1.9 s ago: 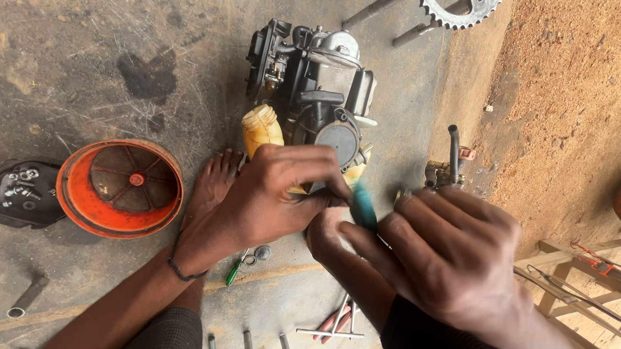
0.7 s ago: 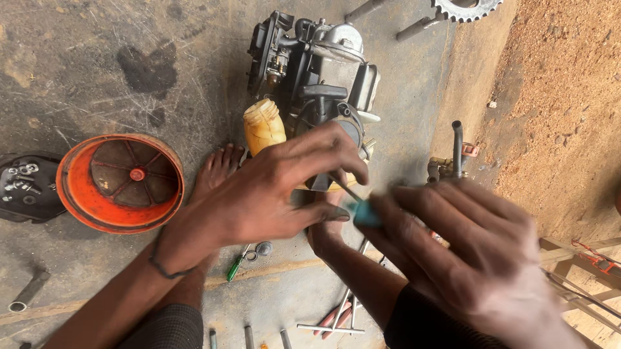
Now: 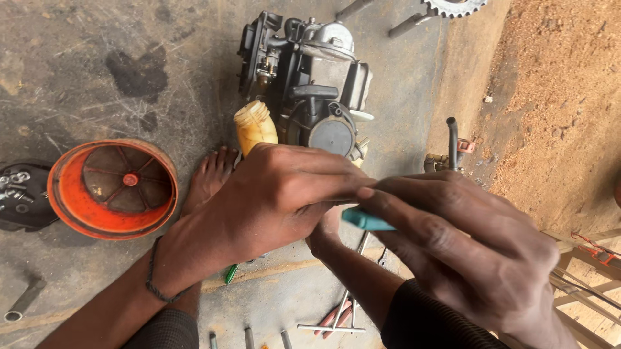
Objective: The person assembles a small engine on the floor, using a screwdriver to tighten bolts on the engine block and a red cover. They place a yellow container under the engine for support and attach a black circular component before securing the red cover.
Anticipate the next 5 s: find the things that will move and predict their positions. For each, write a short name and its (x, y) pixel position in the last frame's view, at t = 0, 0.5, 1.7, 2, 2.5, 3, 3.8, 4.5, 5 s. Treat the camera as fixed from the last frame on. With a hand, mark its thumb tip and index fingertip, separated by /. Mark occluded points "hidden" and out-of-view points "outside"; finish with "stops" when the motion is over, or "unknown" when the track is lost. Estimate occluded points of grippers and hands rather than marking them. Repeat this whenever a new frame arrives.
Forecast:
teal T-handle screwdriver: (369, 219) (414, 190) (407, 187) (411, 185) (412, 195) (413, 195) (405, 210) (397, 203) (405, 218)
left hand: (342, 201)/(365, 187) (378, 191)/(400, 177) (363, 183)/(381, 177) (364, 181)/(382, 177) (369, 190)/(388, 179) (364, 190)/(389, 180) (359, 192)/(382, 194) (358, 193)/(396, 197) (359, 198)/(372, 195)
right hand: (360, 225)/(368, 189) (405, 199)/(421, 163) (397, 195)/(408, 158) (396, 193)/(410, 152) (391, 204)/(403, 167) (391, 205)/(404, 168) (412, 210)/(438, 176) (443, 244)/(408, 211) (442, 237)/(431, 190)

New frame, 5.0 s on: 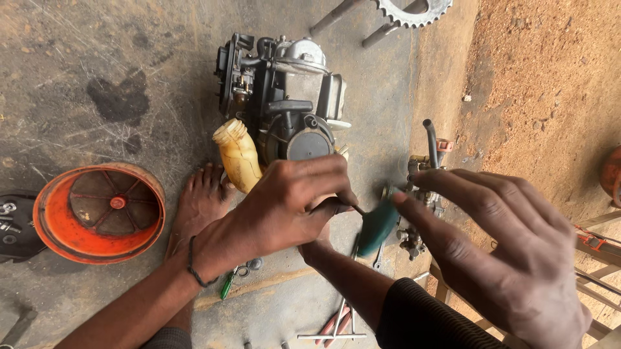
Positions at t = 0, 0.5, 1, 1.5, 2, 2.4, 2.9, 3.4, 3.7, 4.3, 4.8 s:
teal T-handle screwdriver: (377, 223) (330, 205) (328, 194) (348, 195) (376, 228) (369, 222) (360, 201) (362, 204) (368, 211) (363, 208) (374, 104)
left hand: (338, 206)/(349, 202) (306, 211)/(325, 187) (293, 176)/(301, 167) (318, 180)/(326, 167) (347, 207)/(356, 197) (340, 204)/(349, 193) (341, 199)/(349, 187) (338, 198)/(343, 182) (334, 198)/(344, 188) (333, 184)/(352, 179) (339, 123)/(345, 107)
right hand: (409, 238)/(392, 196) (369, 245)/(378, 227) (398, 240)/(381, 216) (382, 244)/(360, 203) (395, 264)/(392, 219) (431, 269)/(407, 228) (404, 253)/(382, 207) (399, 233)/(377, 191) (415, 234)/(392, 200) (387, 227)/(379, 190) (378, 131)/(387, 87)

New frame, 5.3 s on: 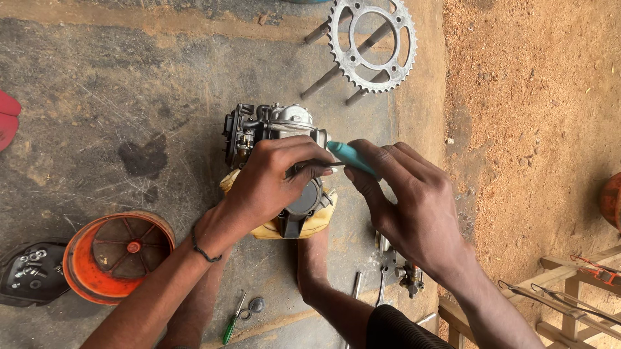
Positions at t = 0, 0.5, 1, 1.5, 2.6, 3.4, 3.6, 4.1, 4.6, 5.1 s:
teal T-handle screwdriver: (350, 158) (355, 163) (356, 166) (353, 175) (316, 180) (329, 174) (333, 182) (329, 173) (338, 179) (332, 183)
left hand: (326, 172)/(333, 160) (316, 168)/(332, 160) (315, 172)/(330, 164) (315, 182)/(329, 169) (313, 175)/(314, 174) (315, 179)/(318, 173) (301, 175)/(325, 175) (320, 179)/(320, 167) (302, 181)/(318, 174) (310, 179)/(316, 172)
right hand: (350, 174)/(352, 143) (350, 177)/(351, 129) (353, 184)/(354, 134) (348, 193)/(348, 143) (342, 177)/(347, 192) (369, 169)/(358, 152) (374, 184)/(356, 144) (315, 181)/(318, 168) (317, 192)/(316, 180) (309, 200)/(311, 177)

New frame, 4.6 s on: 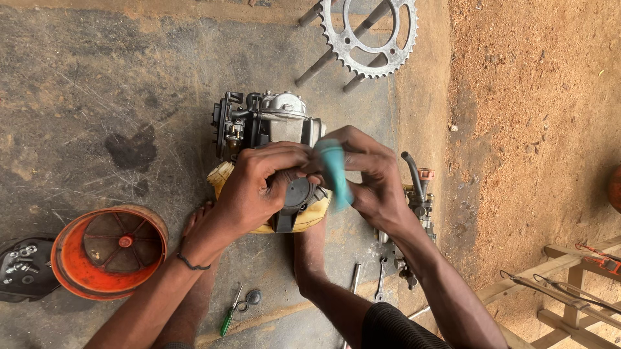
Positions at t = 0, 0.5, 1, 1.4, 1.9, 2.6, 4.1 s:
teal T-handle screwdriver: (334, 173) (328, 177) (325, 173) (324, 178) (334, 179) (292, 189) (338, 173)
left hand: (297, 174)/(314, 167) (305, 172)/(311, 165) (311, 172)/(307, 169) (300, 177)/(314, 166) (296, 231)/(295, 149) (273, 224)/(298, 166) (281, 242)/(305, 157)
right hand: (313, 185)/(311, 173) (304, 194)/(305, 170) (289, 177)/(308, 165) (325, 216)/(295, 196) (319, 203)/(311, 162) (270, 200)/(262, 204) (315, 177)/(306, 190)

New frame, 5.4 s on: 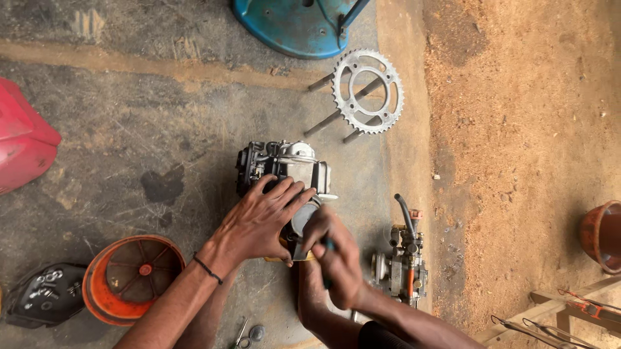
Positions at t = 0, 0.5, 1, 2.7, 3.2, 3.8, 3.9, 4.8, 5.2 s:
teal T-handle screwdriver: (328, 250) hidden hidden hidden hidden hidden hidden (314, 252) (329, 239)
left hand: (287, 270)/(315, 188) (286, 255)/(301, 185) (291, 261)/(297, 190) (297, 250)/(316, 199) (294, 246)/(319, 191) (292, 252)/(317, 187) (294, 253)/(313, 188) (294, 253)/(321, 189) (290, 252)/(320, 188)
right hand: (320, 251)/(311, 245) (293, 253)/(287, 241) (303, 248)/(293, 220) unknown

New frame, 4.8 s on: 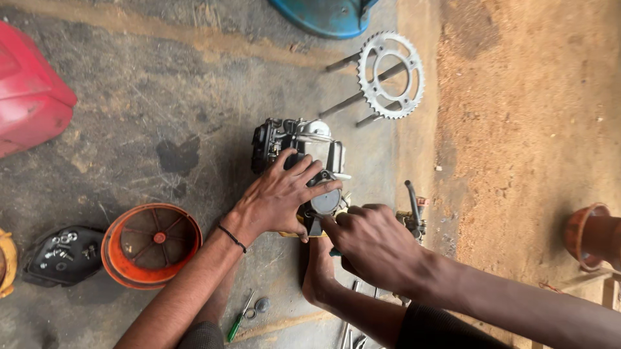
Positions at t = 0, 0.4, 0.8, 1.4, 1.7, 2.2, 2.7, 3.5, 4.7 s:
teal T-handle screwdriver: (333, 247) (350, 235) (369, 222) (355, 215) (352, 218) (345, 244) (338, 227) (333, 213) hidden
left hand: (308, 245)/(343, 183) (305, 244)/(342, 182) (308, 242)/(343, 178) (305, 241)/(345, 178) (303, 242)/(344, 179) (302, 241)/(339, 176) (305, 238)/(332, 181) (297, 235)/(323, 185) (309, 221)/(327, 186)
right hand: (352, 234)/(331, 215) (344, 235)/(328, 221) (387, 227)/(372, 222) (378, 224)/(367, 220) (375, 226)/(357, 223) (334, 244)/(321, 244) (324, 241)/(315, 241) (323, 217)/(316, 202) (336, 235)/(330, 224)

